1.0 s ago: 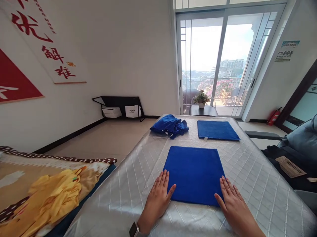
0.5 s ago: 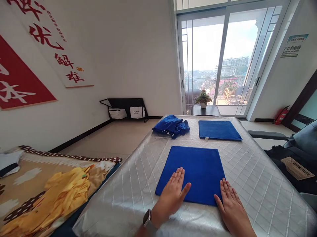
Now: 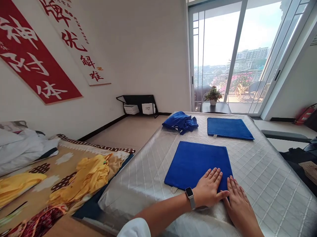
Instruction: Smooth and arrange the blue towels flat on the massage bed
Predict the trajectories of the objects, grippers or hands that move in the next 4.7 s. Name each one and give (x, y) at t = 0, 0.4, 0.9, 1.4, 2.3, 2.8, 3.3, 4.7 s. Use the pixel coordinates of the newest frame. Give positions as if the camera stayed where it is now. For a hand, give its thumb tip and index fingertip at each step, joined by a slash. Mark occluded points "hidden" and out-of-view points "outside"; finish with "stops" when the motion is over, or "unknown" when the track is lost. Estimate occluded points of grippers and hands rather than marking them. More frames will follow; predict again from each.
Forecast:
left hand: (227, 194)/(224, 173) (185, 179)/(182, 164) (181, 179)/(176, 164) (180, 176)/(175, 163) (205, 161)/(203, 151) (188, 152)/(183, 145) (188, 153)/(183, 146) (227, 155)/(224, 149)
right hand: (223, 194)/(228, 180) (221, 194)/(228, 180) (225, 190)/(228, 177) (219, 163)/(224, 156) (222, 164)/(224, 156) (222, 164)/(223, 156) (217, 156)/(220, 150) (221, 157)/(221, 149)

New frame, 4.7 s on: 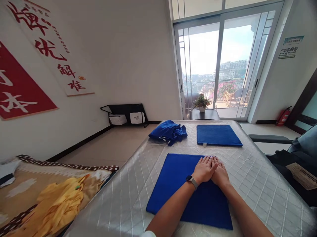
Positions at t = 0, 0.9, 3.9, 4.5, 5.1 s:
left hand: (216, 166)/(213, 159) (202, 164)/(199, 156) unknown

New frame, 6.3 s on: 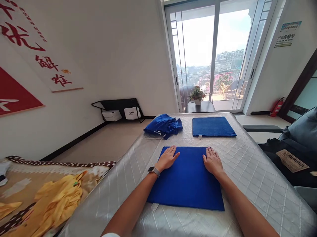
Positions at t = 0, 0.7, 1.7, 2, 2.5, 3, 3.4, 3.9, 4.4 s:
left hand: (179, 154)/(178, 147) (169, 154)/(166, 148) (214, 166)/(212, 155) (207, 165)/(205, 155) (178, 158)/(177, 150) (170, 153)/(167, 147) (170, 153)/(167, 147) (176, 153)/(170, 147) (208, 167)/(206, 158)
right hand: (204, 156)/(207, 148) (203, 156)/(208, 149) (207, 162)/(207, 152) (205, 160)/(208, 152) (204, 159)/(208, 151) (204, 159)/(208, 152) (202, 163)/(208, 155) (202, 163)/(208, 155) (206, 167)/(207, 155)

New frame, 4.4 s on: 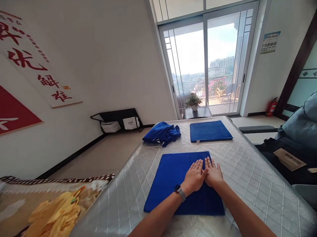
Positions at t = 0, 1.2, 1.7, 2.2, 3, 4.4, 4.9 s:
left hand: (206, 172)/(204, 163) (167, 172)/(162, 163) (168, 172)/(163, 163) (213, 180)/(211, 167) (165, 180)/(161, 169) (208, 187)/(207, 172) (165, 190)/(162, 175)
right hand: (205, 172)/(206, 160) (201, 171)/(206, 161) (203, 177)/(208, 166) (209, 180)/(208, 168) unknown

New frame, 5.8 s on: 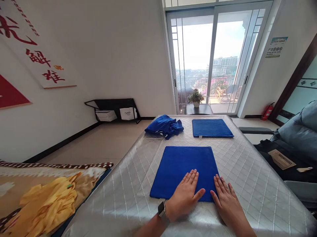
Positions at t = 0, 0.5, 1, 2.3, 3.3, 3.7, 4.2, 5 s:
left hand: (200, 191)/(199, 173) (193, 194)/(190, 175) (166, 190)/(159, 174) (202, 175)/(200, 161) (169, 162)/(164, 155) (171, 161)/(164, 154) (213, 164)/(211, 159) (190, 155)/(187, 147)
right hand: (211, 193)/(213, 179) (212, 192)/(213, 178) (212, 194)/(213, 180) (209, 171)/(210, 161) (206, 156)/(208, 149) stops

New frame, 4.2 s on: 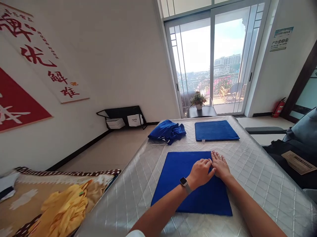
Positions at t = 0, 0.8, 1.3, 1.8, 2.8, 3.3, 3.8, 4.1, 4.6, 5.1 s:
left hand: (216, 171)/(214, 164) (192, 160)/(189, 152) (175, 158)/(171, 152) (175, 158)/(170, 153) (210, 161)/(207, 154) (177, 157)/(173, 152) (176, 158)/(172, 152) (176, 158)/(172, 152) (179, 157)/(174, 149) (213, 169)/(209, 159)

